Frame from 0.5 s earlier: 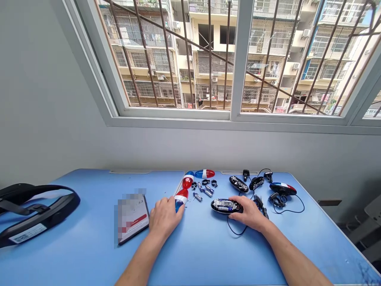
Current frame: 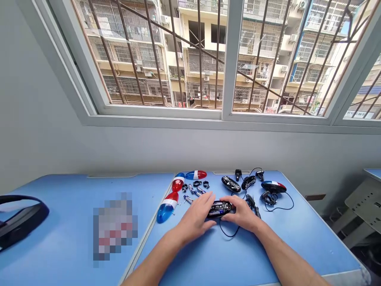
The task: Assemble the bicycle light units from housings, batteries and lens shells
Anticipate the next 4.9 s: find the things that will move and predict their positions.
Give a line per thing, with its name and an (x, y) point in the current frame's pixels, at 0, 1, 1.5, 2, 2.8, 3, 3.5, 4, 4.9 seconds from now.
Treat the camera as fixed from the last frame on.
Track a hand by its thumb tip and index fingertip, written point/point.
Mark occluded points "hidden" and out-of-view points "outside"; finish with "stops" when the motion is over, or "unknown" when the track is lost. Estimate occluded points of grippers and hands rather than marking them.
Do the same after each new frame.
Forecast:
black oval light housing with cable: (219, 210) (214, 219) (219, 229) (216, 230) (218, 213) (221, 212) (222, 206) (222, 204) (221, 203)
blue and silver battery: (218, 205) (213, 215) (218, 224) (218, 218) (217, 208) (220, 207) (222, 202) (222, 201) (222, 198)
blue and silver battery: (218, 213) (213, 223) (218, 233) (217, 232) (217, 217) (219, 217) (222, 211) (222, 207) (222, 205)
left hand: (210, 220)/(217, 197) (209, 229)/(215, 218) (214, 242)/(219, 227) (216, 243)/(226, 215) (216, 226)/(222, 206) (217, 225)/(219, 200) (208, 216)/(215, 203) (213, 207)/(214, 208) (210, 201)/(208, 206)
right hand: (223, 219)/(218, 200) (230, 211)/(227, 212) (230, 203)/(230, 208) (189, 206)/(186, 206) (220, 216)/(217, 198) (225, 223)/(220, 204) (227, 217)/(224, 201) (226, 213)/(223, 199) (225, 210)/(221, 199)

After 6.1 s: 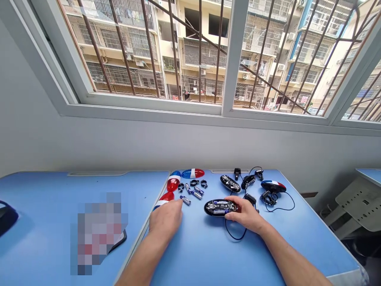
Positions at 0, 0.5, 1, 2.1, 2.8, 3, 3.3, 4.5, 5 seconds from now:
black oval light housing with cable: (221, 208) (219, 211) (219, 215) (218, 217) (218, 217) (219, 214) (217, 209) (216, 213) (218, 215)
blue and silver battery: (221, 203) (219, 207) (218, 210) (219, 211) (220, 212) (220, 211) (220, 206) (219, 211) (221, 212)
blue and silver battery: (220, 211) (219, 216) (217, 220) (217, 223) (216, 222) (216, 219) (214, 213) (212, 217) (215, 219)
left hand: (180, 211)/(182, 215) (210, 224)/(214, 199) (209, 227)/(217, 210) (208, 228)/(218, 210) (207, 224)/(219, 208) (210, 222)/(216, 201) (210, 203)/(211, 193) (223, 232)/(211, 191) (212, 231)/(214, 196)
right hand: (225, 217)/(222, 202) (223, 221)/(220, 202) (224, 224)/(219, 205) (227, 224)/(221, 206) (228, 230)/(219, 209) (226, 228)/(219, 210) (222, 224)/(220, 208) (219, 231)/(220, 217) (223, 230)/(219, 213)

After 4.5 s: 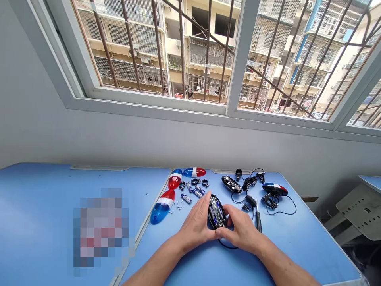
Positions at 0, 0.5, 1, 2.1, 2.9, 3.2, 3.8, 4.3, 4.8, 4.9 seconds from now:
black oval light housing with cable: (216, 214) (219, 216) (218, 220) (218, 225) (221, 231) stops
blue and silver battery: (220, 211) (222, 213) (221, 215) hidden hidden (222, 222) stops
blue and silver battery: (212, 218) (215, 219) (215, 224) (215, 228) (219, 234) (220, 234) stops
left hand: (223, 233)/(212, 191) (211, 231)/(215, 196) (216, 228)/(222, 210) (220, 239)/(224, 221) (223, 245)/(226, 207) (224, 246)/(226, 207) (227, 246)/(229, 210) (225, 245)/(229, 209) (223, 246)/(225, 201) (222, 247)/(225, 200)
right hand: (219, 232)/(221, 218) (223, 231)/(219, 214) (222, 228)/(215, 212) (218, 233)/(217, 221) (221, 217)/(219, 225) (228, 219)/(218, 222) (226, 218)/(218, 222) (226, 219)/(220, 223) (229, 218)/(219, 221) (229, 217)/(218, 221)

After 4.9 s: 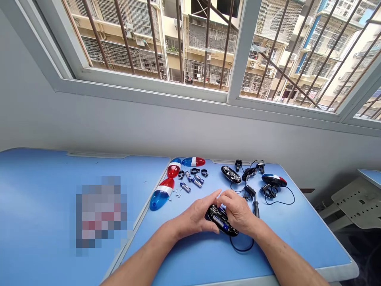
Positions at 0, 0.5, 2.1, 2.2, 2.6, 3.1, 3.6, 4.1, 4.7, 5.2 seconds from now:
black oval light housing with cable: (221, 220) (222, 220) hidden hidden (225, 230) (221, 218) (218, 208) (219, 204) stops
blue and silver battery: (222, 209) (225, 209) hidden hidden hidden (192, 186) stops
blue and silver battery: (220, 222) (220, 223) hidden hidden (221, 231) (218, 221) (216, 211) (217, 209) stops
right hand: (227, 206)/(216, 209) (221, 212)/(219, 210) (191, 185)/(187, 185) (190, 184)/(186, 185) (189, 183)/(188, 187) (193, 181)/(191, 182) (220, 214)/(216, 192) (224, 215)/(217, 197) (224, 209)/(220, 193) (224, 204)/(222, 193)

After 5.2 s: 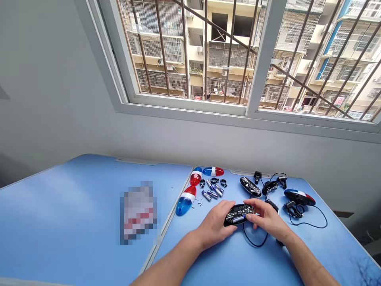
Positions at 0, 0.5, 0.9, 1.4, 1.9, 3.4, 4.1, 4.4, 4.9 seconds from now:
black oval light housing with cable: (239, 214) (239, 212) (239, 211) (241, 216) (244, 219) (239, 225) (238, 219) stops
blue and silver battery: (239, 218) (241, 215) (240, 215) (244, 218) (248, 222) (243, 221) stops
left hand: (231, 227)/(240, 210) (231, 226)/(241, 207) (229, 222)/(237, 201) (233, 234)/(244, 204) (234, 239)/(250, 204) (237, 248)/(244, 202) (239, 247)/(235, 197) stops
right hand: (245, 216)/(242, 204) (247, 208)/(244, 201) (249, 203)/(244, 203) (250, 199)/(247, 201) (250, 197)/(249, 201) (241, 204)/(241, 207) (236, 228)/(233, 209) (236, 230)/(233, 209) (247, 213)/(235, 209)

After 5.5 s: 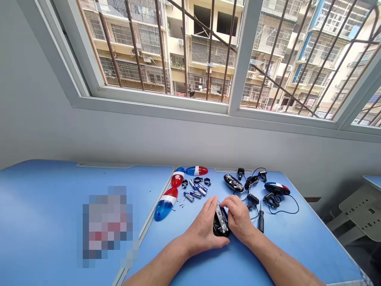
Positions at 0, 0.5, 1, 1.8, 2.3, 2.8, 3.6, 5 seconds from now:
blue and silver battery: (225, 217) (226, 216) (226, 216) (226, 215) (226, 216) (227, 217) (233, 211) hidden
left hand: (224, 243)/(220, 196) (226, 244)/(224, 199) (226, 245)/(227, 201) (227, 247)/(229, 202) (227, 245)/(231, 205) (225, 247)/(227, 206) (224, 244)/(223, 197) (223, 242)/(222, 196)
right hand: (231, 209)/(220, 209) (230, 208)/(221, 209) (230, 209)/(223, 209) (231, 207)/(225, 212) (231, 208)/(223, 211) (232, 210)/(224, 210) (227, 208)/(224, 210) (220, 208)/(226, 213)

